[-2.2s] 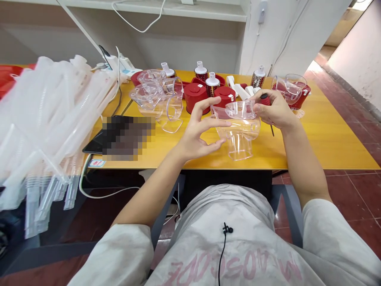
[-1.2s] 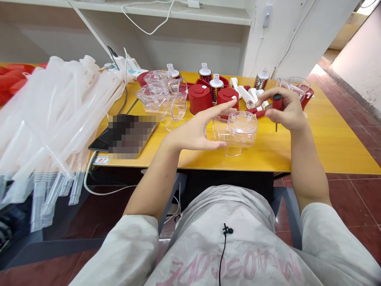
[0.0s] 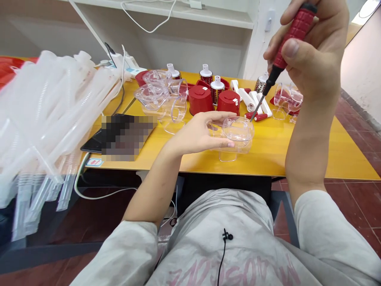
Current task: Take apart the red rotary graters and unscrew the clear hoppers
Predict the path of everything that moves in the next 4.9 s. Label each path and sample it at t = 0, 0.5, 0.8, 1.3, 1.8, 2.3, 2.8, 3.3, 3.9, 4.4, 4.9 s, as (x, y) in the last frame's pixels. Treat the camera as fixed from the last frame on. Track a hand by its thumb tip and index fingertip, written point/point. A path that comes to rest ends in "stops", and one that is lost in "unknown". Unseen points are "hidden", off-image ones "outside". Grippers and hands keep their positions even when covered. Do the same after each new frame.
red-handled screwdriver: (282, 60) (268, 70) (269, 74) (266, 79) (261, 78) (259, 79) (260, 80) (258, 80) stops
right hand: (284, 38)/(289, 17) (262, 69)/(268, 41) (260, 76)/(266, 46) (258, 94)/(270, 52) (254, 93)/(258, 48) (247, 82)/(248, 50) (253, 81)/(250, 41) (248, 82)/(254, 45) (255, 83)/(258, 40) (255, 87)/(253, 41) (255, 88)/(262, 33)

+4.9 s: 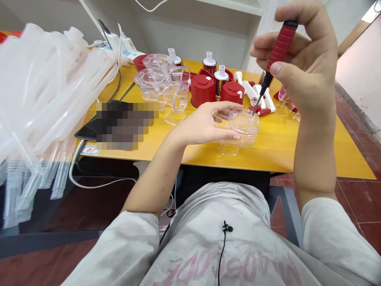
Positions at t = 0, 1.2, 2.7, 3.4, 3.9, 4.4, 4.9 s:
red-handled screwdriver: (273, 66) (272, 64) (285, 57) (283, 61) (279, 64) (278, 65) (275, 66)
right hand: (270, 77)/(285, 13) (282, 80)/outside (329, 71)/outside (263, 54)/outside (276, 71)/(296, 2) (310, 80)/(307, 8) (294, 82)/(297, 12)

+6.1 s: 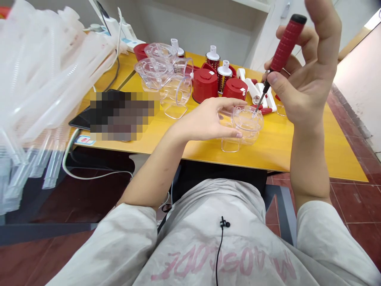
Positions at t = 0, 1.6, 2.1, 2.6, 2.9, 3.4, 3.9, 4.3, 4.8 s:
red-handled screwdriver: (278, 62) (282, 64) (295, 60) (301, 73) (291, 81) (297, 84) (296, 85) (295, 85) (293, 82)
right hand: (274, 98)/(314, 1) (275, 98)/(299, 25) (300, 98)/(322, 20) (294, 106)/(340, 19) (275, 116)/(332, 30) (283, 122)/(342, 42) (282, 107)/(338, 44) (274, 105)/(326, 38) (310, 75)/(319, 38)

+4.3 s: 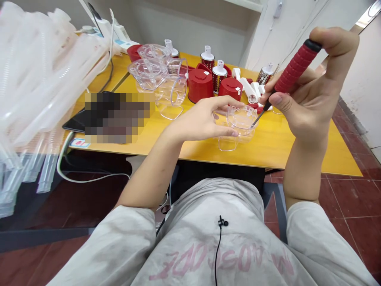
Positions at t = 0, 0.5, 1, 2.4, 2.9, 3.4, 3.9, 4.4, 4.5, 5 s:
red-handled screwdriver: (284, 83) (282, 80) (278, 80) hidden (279, 76) stops
right hand: (265, 103)/(311, 36) (297, 73)/(306, 36) (308, 74)/(303, 27) unknown

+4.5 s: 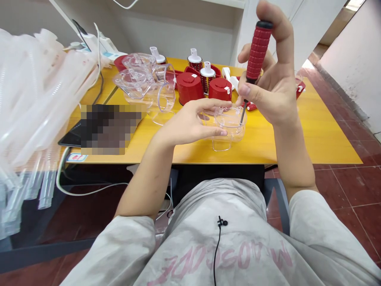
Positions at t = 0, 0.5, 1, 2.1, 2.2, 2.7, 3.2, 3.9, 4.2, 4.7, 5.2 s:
red-handled screwdriver: (254, 70) (258, 72) (261, 75) (259, 74) (258, 74) (254, 72) (255, 71) (256, 70) (261, 72) (267, 73) (261, 73)
right hand: (238, 85)/(250, 16) (256, 76)/(258, 15) (236, 100)/(233, 75) (237, 116)/(238, 91) (235, 118)/(241, 102) (236, 115)/(239, 103) (241, 113)/(236, 90) (242, 110)/(237, 89) (241, 111)/(242, 94) (241, 113)/(241, 94) (237, 115)/(242, 85)

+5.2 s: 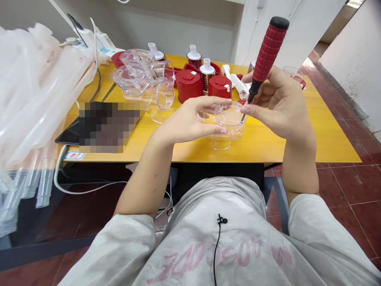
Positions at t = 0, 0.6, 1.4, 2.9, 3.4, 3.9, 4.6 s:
red-handled screwdriver: (263, 69) (259, 67) (260, 66) (262, 27) (261, 54) (264, 53) (259, 58)
left hand: (231, 135)/(234, 105) (230, 135)/(234, 106) (229, 135)/(233, 105) (207, 95)/(206, 96) (218, 117)/(213, 122) (221, 119)/(213, 123) (243, 131)/(236, 107)
right hand: (237, 113)/(242, 82) (239, 109)/(243, 73) (244, 108)/(243, 62) (237, 62)/(251, 15) (246, 81)/(249, 45) (250, 81)/(248, 40) (244, 91)/(240, 59)

